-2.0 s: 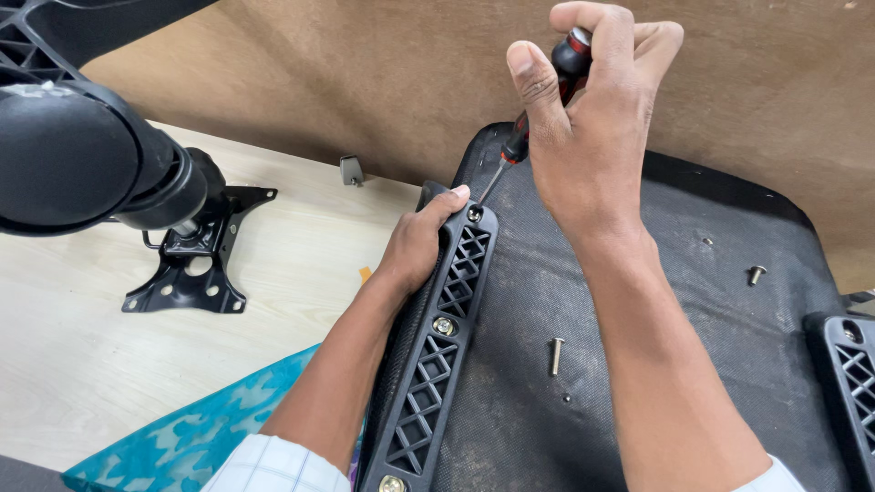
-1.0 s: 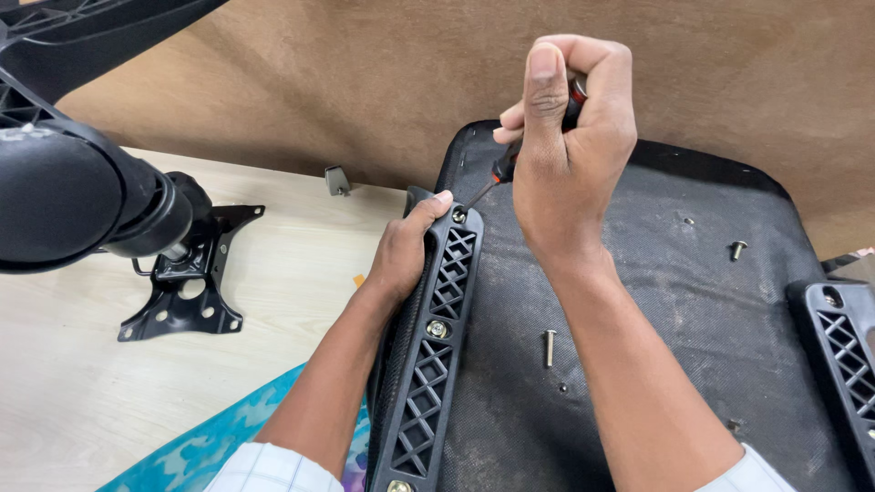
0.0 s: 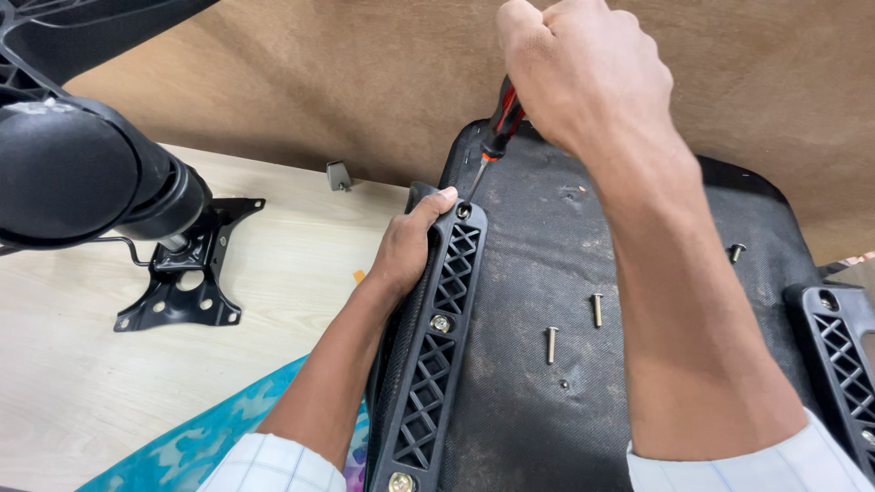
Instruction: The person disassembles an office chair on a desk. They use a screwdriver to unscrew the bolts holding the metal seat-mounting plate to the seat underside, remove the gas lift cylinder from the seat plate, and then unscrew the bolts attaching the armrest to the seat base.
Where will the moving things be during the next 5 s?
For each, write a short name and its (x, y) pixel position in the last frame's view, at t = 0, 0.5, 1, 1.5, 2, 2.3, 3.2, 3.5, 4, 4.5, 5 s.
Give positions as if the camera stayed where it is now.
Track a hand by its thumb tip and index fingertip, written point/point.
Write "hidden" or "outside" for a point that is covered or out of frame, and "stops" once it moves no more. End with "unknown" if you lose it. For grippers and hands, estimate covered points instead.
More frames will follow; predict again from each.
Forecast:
red and black screwdriver: (505, 116) (512, 117) (514, 123) (526, 128) (521, 126) (508, 120) (508, 123) (511, 127) (509, 131) (507, 130) (512, 124)
right hand: (529, 22)/(539, 84) (533, 50)/(537, 74) (530, 52)/(526, 67) (534, 65)/(532, 44) (515, 63)/(539, 39) (488, 50)/(529, 55) (505, 51)/(540, 54) (509, 59)/(536, 76) (498, 60)/(533, 72) (503, 65)/(531, 71) (534, 81)/(536, 77)

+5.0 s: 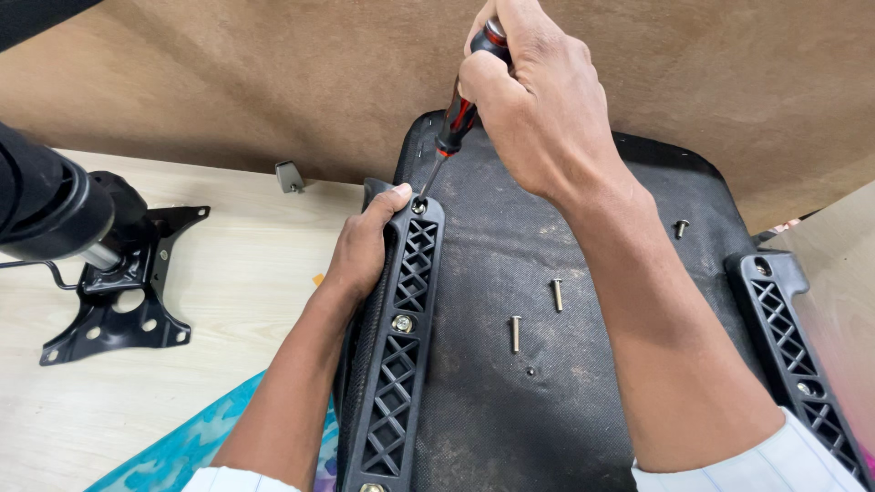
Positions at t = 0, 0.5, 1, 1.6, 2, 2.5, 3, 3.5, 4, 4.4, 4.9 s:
red and black screwdriver: (459, 115) (464, 116) (447, 121) (475, 121) (455, 112) (444, 108) (441, 112) (445, 121) (469, 127) (462, 115) (472, 112)
left hand: (398, 188)/(422, 229) (398, 186)/(424, 226) (398, 185)/(423, 220) (400, 186)/(424, 225) (399, 186)/(424, 223) (397, 186)/(421, 224) (392, 182)/(419, 217) (397, 184)/(415, 207) (402, 184)/(415, 219) (401, 183)/(421, 220) (398, 183)/(426, 218)
right hand: (478, 69)/(479, 65) (473, 51)/(474, 57) (452, 101)/(431, 17) (480, 52)/outside (409, 65)/(487, 33) (433, 63)/outside (424, 53)/(453, 9) (416, 76)/(449, 21) (446, 63)/(483, 24) (468, 65)/(479, 48) (491, 46)/(505, 37)

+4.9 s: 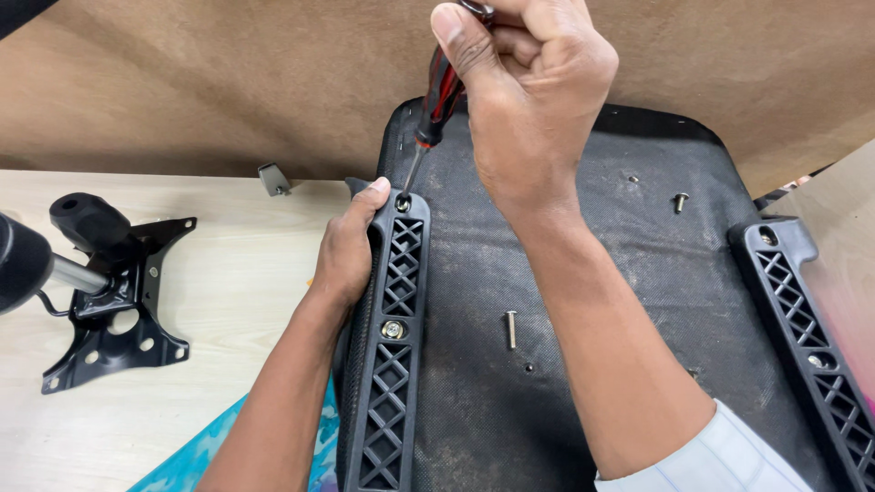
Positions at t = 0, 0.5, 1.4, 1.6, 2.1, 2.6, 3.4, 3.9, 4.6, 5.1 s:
red and black screwdriver: (440, 98) (428, 100) (432, 101) (429, 91) (432, 91) (432, 94) (407, 97) (431, 102) stops
right hand: (453, 24)/(467, 13) (410, 15)/(436, 13) (420, 16)/(448, 11) (426, 12)/outside (410, 24)/(449, 15) (410, 25)/(443, 16) (351, 30)/outside (389, 43)/outside (390, 43)/(442, 3) (392, 53)/outside

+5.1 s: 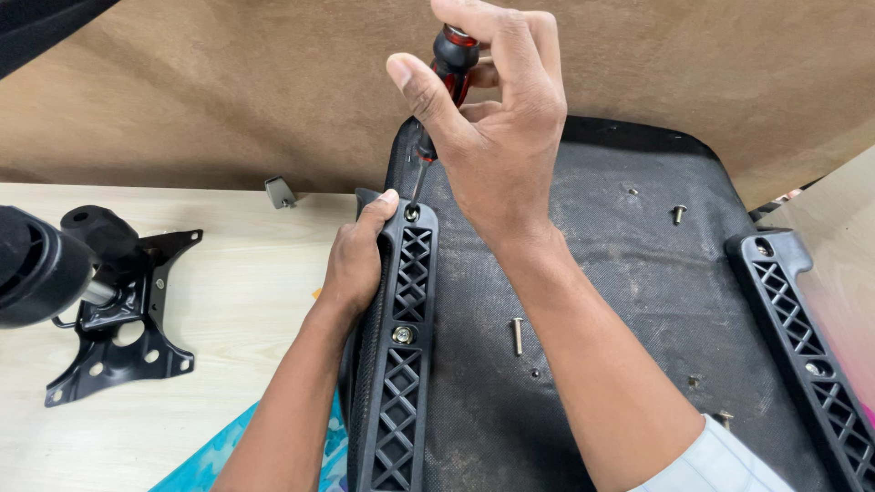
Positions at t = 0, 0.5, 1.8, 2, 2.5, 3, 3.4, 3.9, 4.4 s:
right hand: (401, 75)/(437, 23) (408, 65)/(434, 7) (416, 64)/outside (444, 70)/(445, 6) (449, 66)/(454, 23) (437, 52)/(446, 10) (395, 38)/(414, 5) (379, 65)/(396, 22) (406, 67)/(419, 27)

